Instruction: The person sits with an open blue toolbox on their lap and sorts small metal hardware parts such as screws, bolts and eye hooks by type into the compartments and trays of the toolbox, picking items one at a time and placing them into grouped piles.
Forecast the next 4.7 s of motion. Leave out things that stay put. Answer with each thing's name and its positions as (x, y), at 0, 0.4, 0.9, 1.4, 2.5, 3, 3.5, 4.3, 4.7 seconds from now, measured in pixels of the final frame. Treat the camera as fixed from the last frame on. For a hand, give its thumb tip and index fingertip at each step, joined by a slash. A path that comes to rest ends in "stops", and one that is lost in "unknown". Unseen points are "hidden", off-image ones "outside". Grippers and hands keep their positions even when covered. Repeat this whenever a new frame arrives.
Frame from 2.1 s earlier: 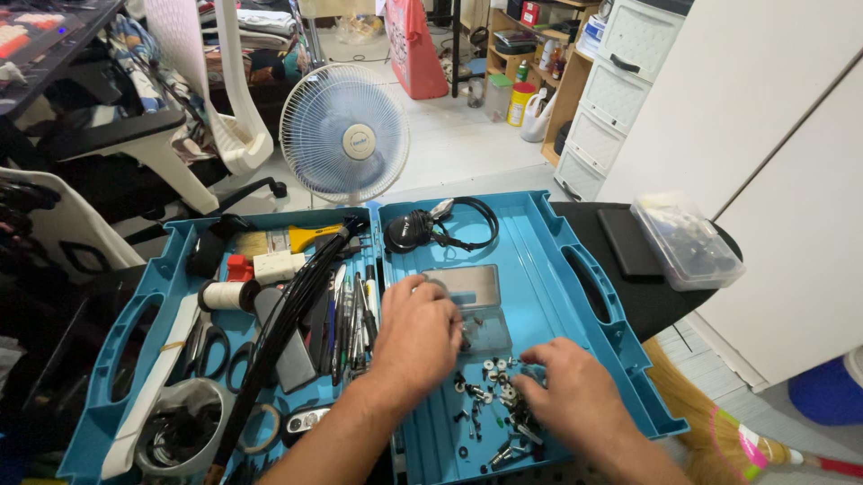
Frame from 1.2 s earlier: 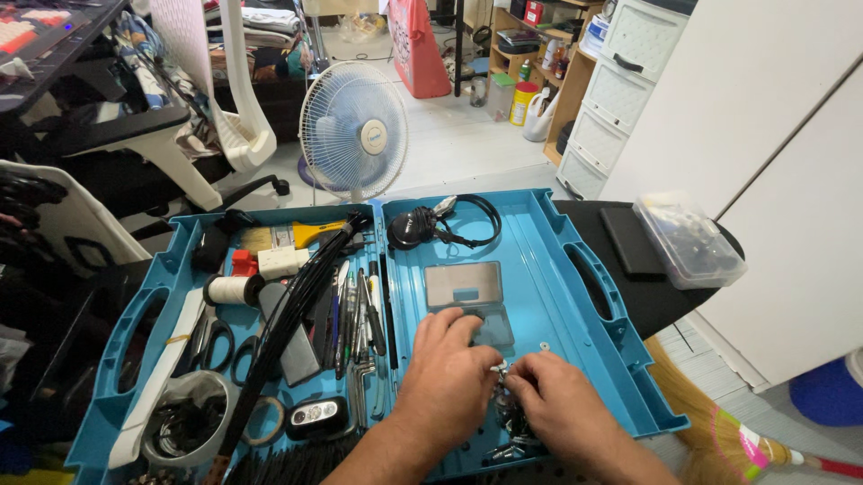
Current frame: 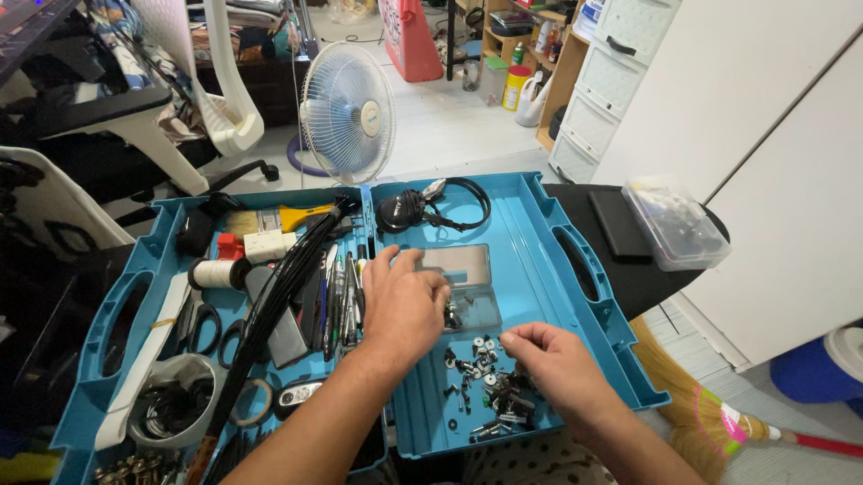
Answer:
small metal fastener: (502, 338) (487, 321) hidden hidden hidden hidden hidden hidden hidden
small metal fastener: hidden hidden hidden hidden hidden (483, 381) (491, 344) hidden hidden
left hand: (444, 293)/(444, 289) (482, 339)/(481, 325) (464, 318)/(457, 317) (464, 339)/(464, 336) (450, 305)/(449, 291) (466, 350)/(467, 341) (487, 356)/(483, 348) (474, 324)/(469, 317) (451, 312)/(449, 312)
right hand: (506, 339)/(501, 346) (500, 317)/(489, 324) (495, 348)/(492, 347) (494, 379)/(495, 371) (489, 396)/(483, 386) (487, 391)/(492, 388) (496, 337)/(489, 348) (527, 310)/(533, 300) (527, 306)/(531, 295)

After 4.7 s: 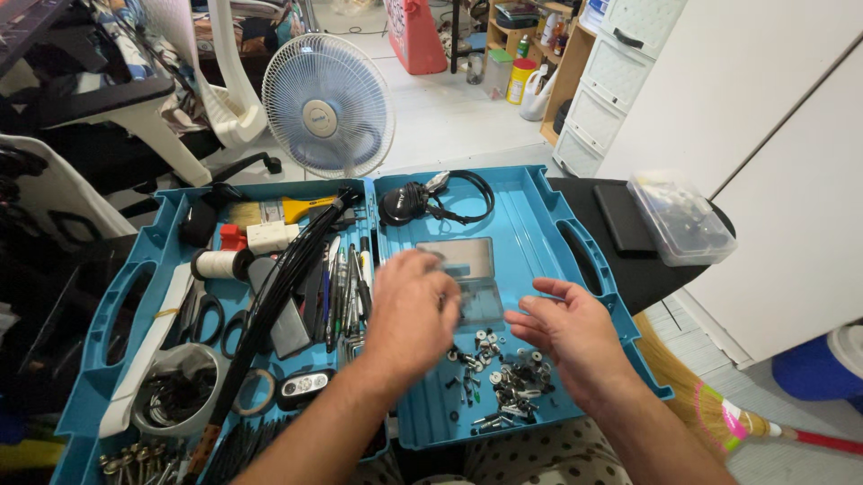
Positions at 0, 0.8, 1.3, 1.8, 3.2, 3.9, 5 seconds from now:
left hand: (454, 302)/(452, 302) (482, 331)/(481, 326) (488, 334)/(486, 325) (463, 303)/(463, 303) (492, 344)/(490, 336) (458, 306)/(460, 302) (453, 305)/(451, 297)
right hand: (530, 297)/(534, 287) (539, 321)/(542, 316) (513, 329)/(518, 334) (506, 344)/(511, 337) (504, 337)/(500, 347) (513, 387)/(506, 379) (496, 384)/(502, 359)

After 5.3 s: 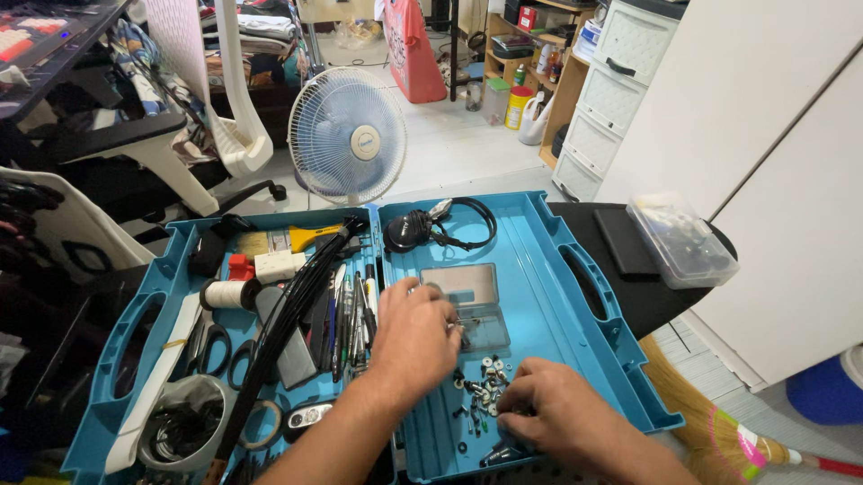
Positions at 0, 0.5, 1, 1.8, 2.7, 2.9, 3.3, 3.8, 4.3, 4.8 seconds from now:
silver screw hook: hidden hidden (505, 377) (504, 364) (480, 318) hidden hidden hidden (481, 328) (481, 328)
small metal fastener: hidden hidden hidden hidden hidden hidden hidden hidden (496, 365) (506, 341)
left hand: (456, 332)/(453, 320) (481, 375)/(479, 365) (500, 389)/(498, 379) (497, 369)/(494, 367) (464, 316)/(467, 318) (464, 340)/(468, 342) (478, 365)/(477, 356) (488, 373)/(482, 356) (467, 326)/(459, 316) (497, 353)/(498, 344)
right hand: (502, 424)/(500, 410) (512, 415)/(512, 409) (511, 380)/(510, 378) (510, 370)/(507, 364) (532, 372)/(538, 362) (523, 378)/(529, 372) (504, 362)/(504, 358) (502, 366)/(500, 357) (502, 365)/(509, 365) (512, 334)/(512, 360)

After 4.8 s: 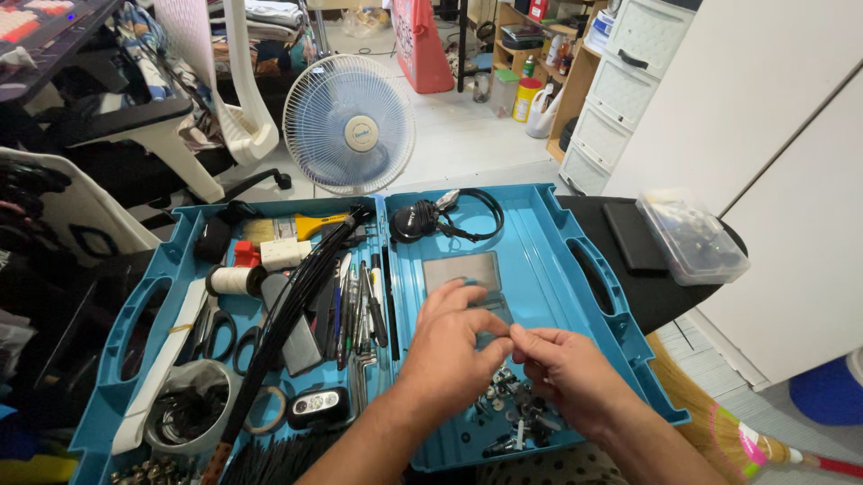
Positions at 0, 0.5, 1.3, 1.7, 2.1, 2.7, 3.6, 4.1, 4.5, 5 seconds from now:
left hand: (502, 345)/(503, 336) (464, 308)/(463, 300) (493, 366)/(494, 358) (505, 367)/(504, 356) (464, 308)/(462, 304) (485, 360)/(484, 354) (487, 347)/(485, 346) (468, 321)/(469, 317) (500, 365)/(500, 352) (496, 337)/(493, 333)
right hand: (517, 326)/(516, 352) (496, 379)/(496, 362) (508, 372)/(510, 350) (516, 348)/(521, 336) (493, 407)/(491, 390) (500, 394)/(505, 384) (511, 356)/(501, 355) (518, 396)/(515, 388) (516, 354)/(517, 361) (515, 358)/(507, 360)

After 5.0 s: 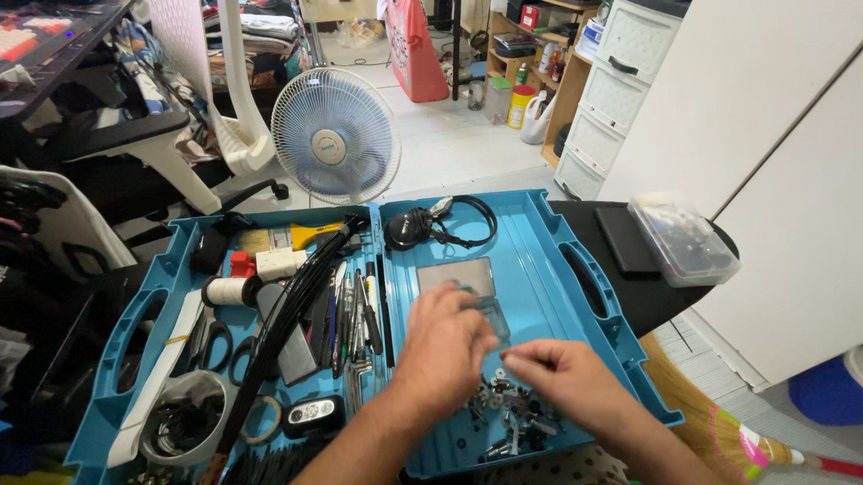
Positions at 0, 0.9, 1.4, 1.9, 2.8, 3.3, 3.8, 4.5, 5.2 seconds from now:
small metal fastener: hidden (502, 390) (509, 356) hidden hidden hidden hidden hidden hidden
left hand: (489, 342)/(486, 337) (493, 378)/(492, 368) (501, 364)/(500, 356) (463, 317)/(460, 307) (500, 395)/(502, 385) (484, 397)/(497, 389) (465, 403)/(468, 386) (467, 397)/(465, 387) (492, 356)/(488, 350)
right hand: (508, 362)/(501, 365) (507, 396)/(512, 392) (514, 356)/(503, 369) (506, 418)/(506, 406) (512, 398)/(518, 390) (508, 416)/(511, 412) (491, 403)/(492, 384) (497, 397)/(497, 387) (508, 353)/(496, 364)

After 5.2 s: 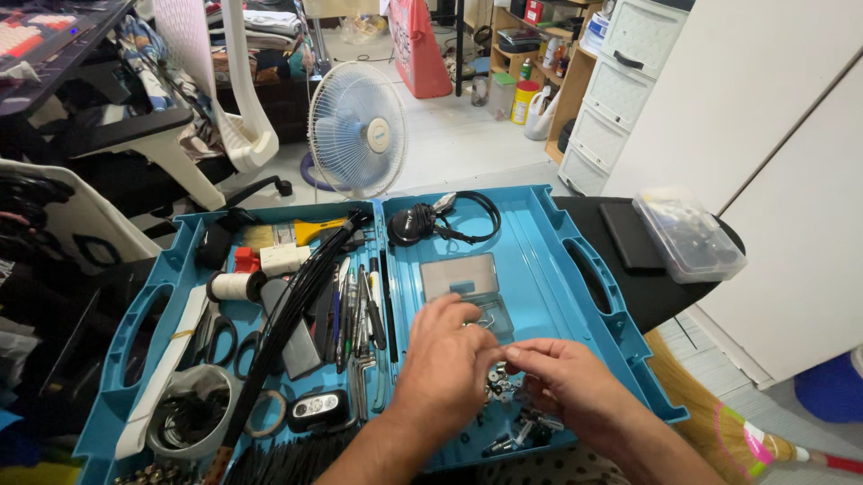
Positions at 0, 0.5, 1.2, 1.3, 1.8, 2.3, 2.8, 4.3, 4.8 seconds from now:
small metal fastener: hidden (488, 389) (498, 367) (498, 365) (501, 365) hidden hidden hidden hidden
small green screw: hidden hidden hidden hidden hidden (487, 400) (496, 361) (460, 309) (460, 309)
left hand: (496, 354)/(492, 348) (466, 330)/(465, 326) (496, 382)/(491, 369) (496, 380)/(493, 371) (498, 375)/(493, 361) (458, 317)/(456, 303) (494, 369)/(492, 356) (502, 398)/(502, 390) (504, 402)/(503, 393)
right hand: (512, 350)/(500, 362) (493, 398)/(492, 385) (503, 362)/(499, 379) (503, 361)/(504, 383) (505, 361)/(500, 381) (494, 410)/(487, 397) (504, 361)/(499, 361) (524, 410)/(524, 400) (532, 403)/(535, 384)

